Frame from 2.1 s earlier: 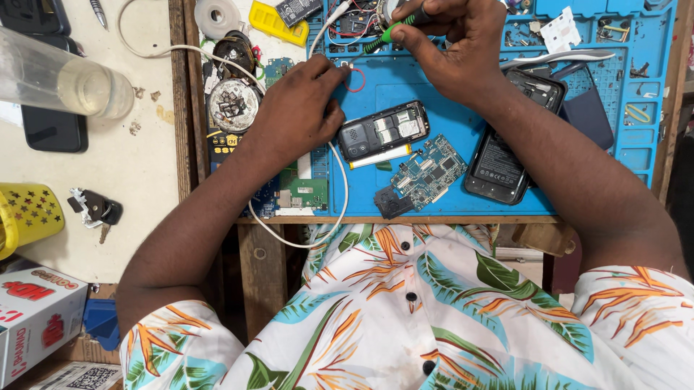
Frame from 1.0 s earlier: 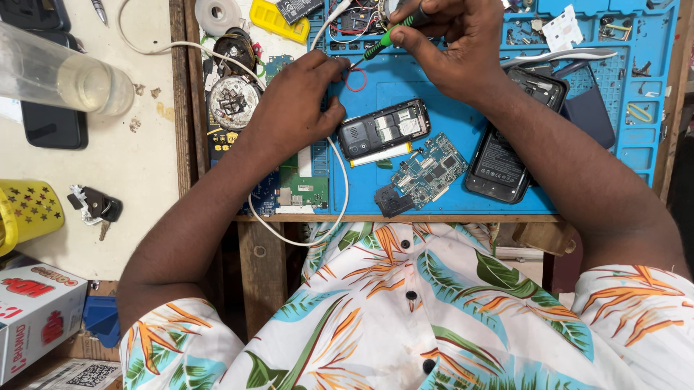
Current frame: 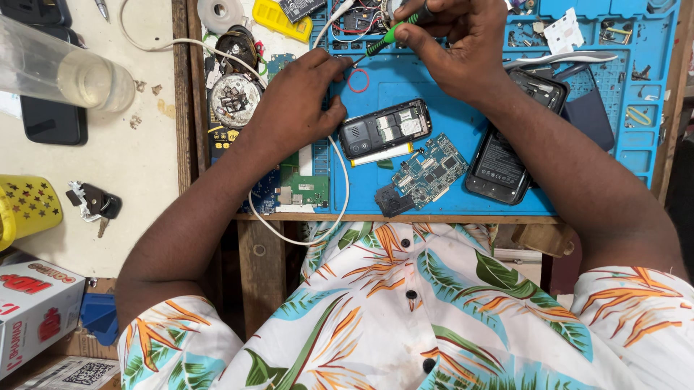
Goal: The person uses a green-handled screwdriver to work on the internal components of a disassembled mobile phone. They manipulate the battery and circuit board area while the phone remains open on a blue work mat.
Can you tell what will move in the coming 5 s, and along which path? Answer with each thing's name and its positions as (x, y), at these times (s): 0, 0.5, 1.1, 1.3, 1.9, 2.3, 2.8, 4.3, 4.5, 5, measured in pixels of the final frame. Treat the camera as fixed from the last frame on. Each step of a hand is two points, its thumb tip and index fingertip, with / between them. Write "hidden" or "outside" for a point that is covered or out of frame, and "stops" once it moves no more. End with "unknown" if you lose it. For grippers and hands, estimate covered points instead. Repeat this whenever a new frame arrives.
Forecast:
green-handled screwdriver: (396, 32) (393, 36) (389, 45) (391, 43) (393, 37) (392, 39) (397, 35) (391, 35) (394, 33) (389, 40)
left hand: (336, 104)/(345, 62) (338, 96)/(345, 59) (329, 91)/(343, 59) (329, 92)/(343, 59) (332, 92)/(342, 60) (333, 93)/(343, 60) (334, 94)/(342, 60) (328, 89)/(335, 65) (331, 91)/(335, 63) (332, 93)/(336, 64)
right hand: (407, 30)/(432, 14) (403, 35)/(432, 18) (399, 47)/(429, 28) (401, 44)/(431, 22) (407, 34)/(436, 16) (404, 36)/(436, 17) (412, 30)/(442, 8) (405, 32)/(439, 12) (408, 31)/(441, 9) (401, 38)/(436, 18)

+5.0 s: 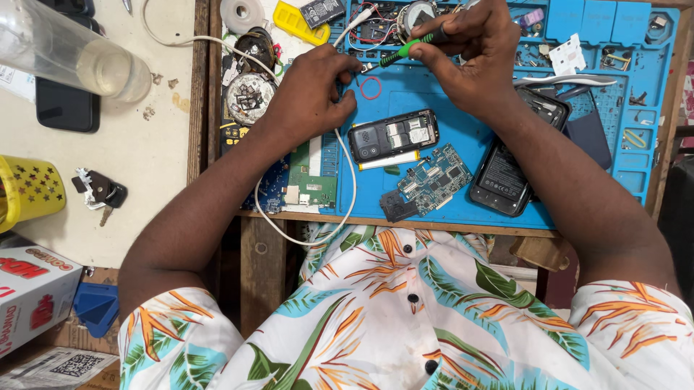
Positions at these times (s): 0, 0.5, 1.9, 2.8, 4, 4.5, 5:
green-handled screwdriver: (410, 49) (417, 46) (417, 36) (424, 31) (417, 36) stops
right hand: (421, 48)/(456, 32) (432, 46)/(468, 23) (431, 33)/(466, 9) (441, 25)/(479, 4) (432, 31)/(467, 8) stops

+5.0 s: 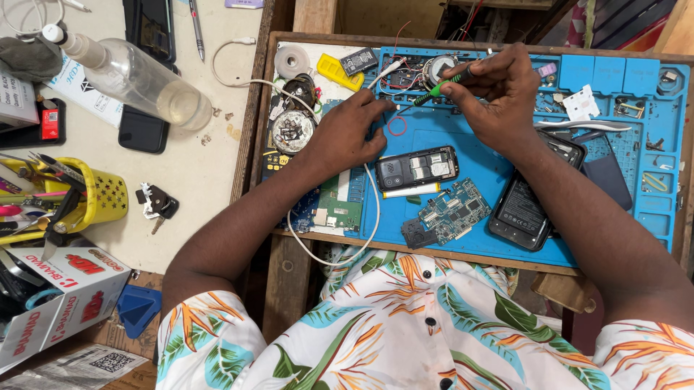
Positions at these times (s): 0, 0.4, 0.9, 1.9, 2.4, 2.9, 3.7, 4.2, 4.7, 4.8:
green-handled screwdriver: (438, 90) (441, 89) (445, 94) (474, 97) (504, 106) (477, 117) stops
left hand: (381, 136)/(389, 107) (381, 136)/(389, 106) (381, 136)/(389, 106) (382, 137)/(389, 107) (413, 176)/(409, 144) (413, 193)/(411, 151) stops
right hand: (451, 86)/(479, 69) (454, 84)/(483, 70) (457, 82)/(488, 71) (494, 85)/(536, 72) (521, 100)/(563, 89) (492, 109)/(527, 100) stops

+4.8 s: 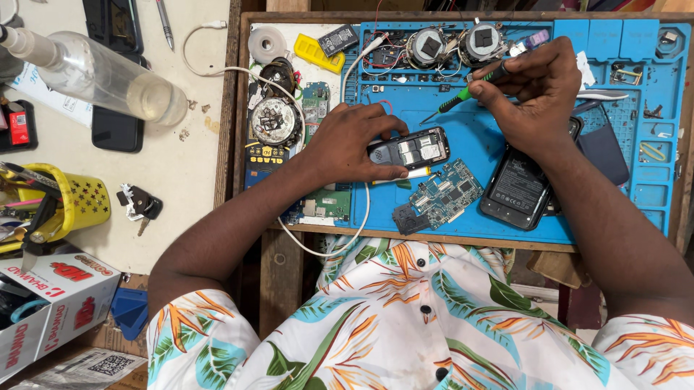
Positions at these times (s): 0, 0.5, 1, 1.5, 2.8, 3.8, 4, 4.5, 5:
green-handled screwdriver: (467, 92) (472, 90) (492, 87) (464, 90) (454, 80) (457, 86) (448, 101) (431, 117) (432, 115)
small opened black mobile phone: (408, 149) (406, 150) (405, 150) (402, 152) (400, 152) (395, 152) (393, 153) (388, 158) (390, 159)
left hand: (402, 177)/(400, 134) (401, 177)/(399, 134) (396, 175)/(397, 134) (395, 178)/(396, 134) (390, 178)/(394, 136) (383, 175)/(393, 132) (380, 175)/(392, 133) (376, 181)/(386, 139) (374, 184)/(386, 140)
right hand: (481, 82)/(519, 69) (489, 78)/(527, 68) (514, 72)/(557, 61) (469, 112)/(447, 104) (451, 113)/(441, 99) (451, 124)/(448, 109) (449, 141)/(444, 129) (431, 152)/(428, 139) (429, 154)/(428, 138)

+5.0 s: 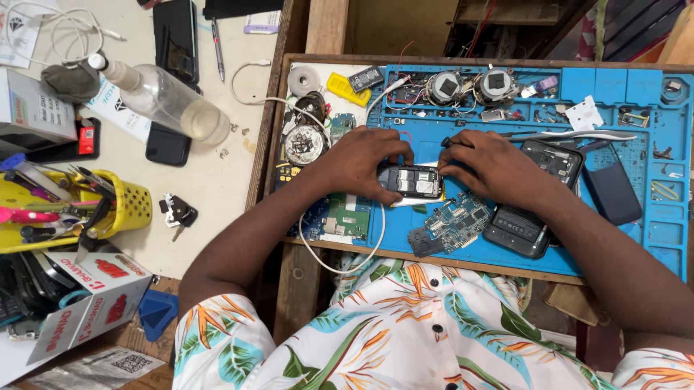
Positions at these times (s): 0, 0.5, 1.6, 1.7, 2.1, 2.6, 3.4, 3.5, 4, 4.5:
green-handled screwdriver: (448, 143) (447, 143) (450, 144) (450, 143) (473, 138) (483, 135) (460, 155) (459, 155) (456, 155) (483, 140)
right hand: (445, 178)/(444, 164) (445, 176)/(443, 162) (445, 174)/(445, 163) (445, 173)/(446, 163) (460, 153)/(451, 140) (481, 137)/(493, 101) (450, 167)/(446, 132) (447, 167)/(443, 132) (442, 169)/(441, 133) (475, 131)/(477, 110)

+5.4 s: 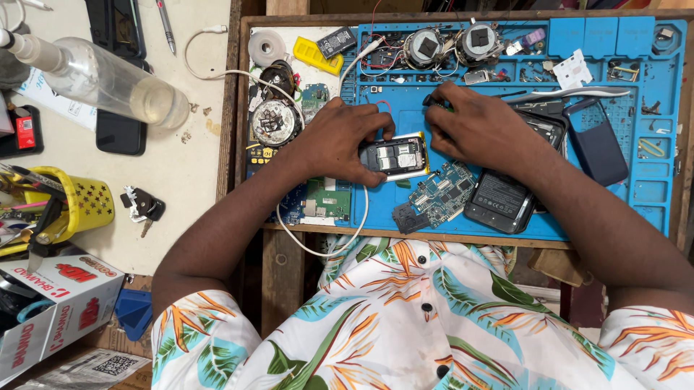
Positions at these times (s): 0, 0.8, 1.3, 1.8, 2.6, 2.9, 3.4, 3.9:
green-handled screwdriver: (430, 102) (422, 113) (448, 122) (421, 112) (418, 117) (418, 117) (418, 117) (423, 113)
flat silver battery with yellow tape: (404, 168) (402, 144) stops
right hand: (435, 136)/(436, 119) (430, 147)/(427, 132) (430, 146)/(426, 133) (431, 150)/(429, 138) (424, 150)/(424, 131) (421, 154)/(426, 132) (423, 149)/(423, 132) (424, 148)/(425, 131)

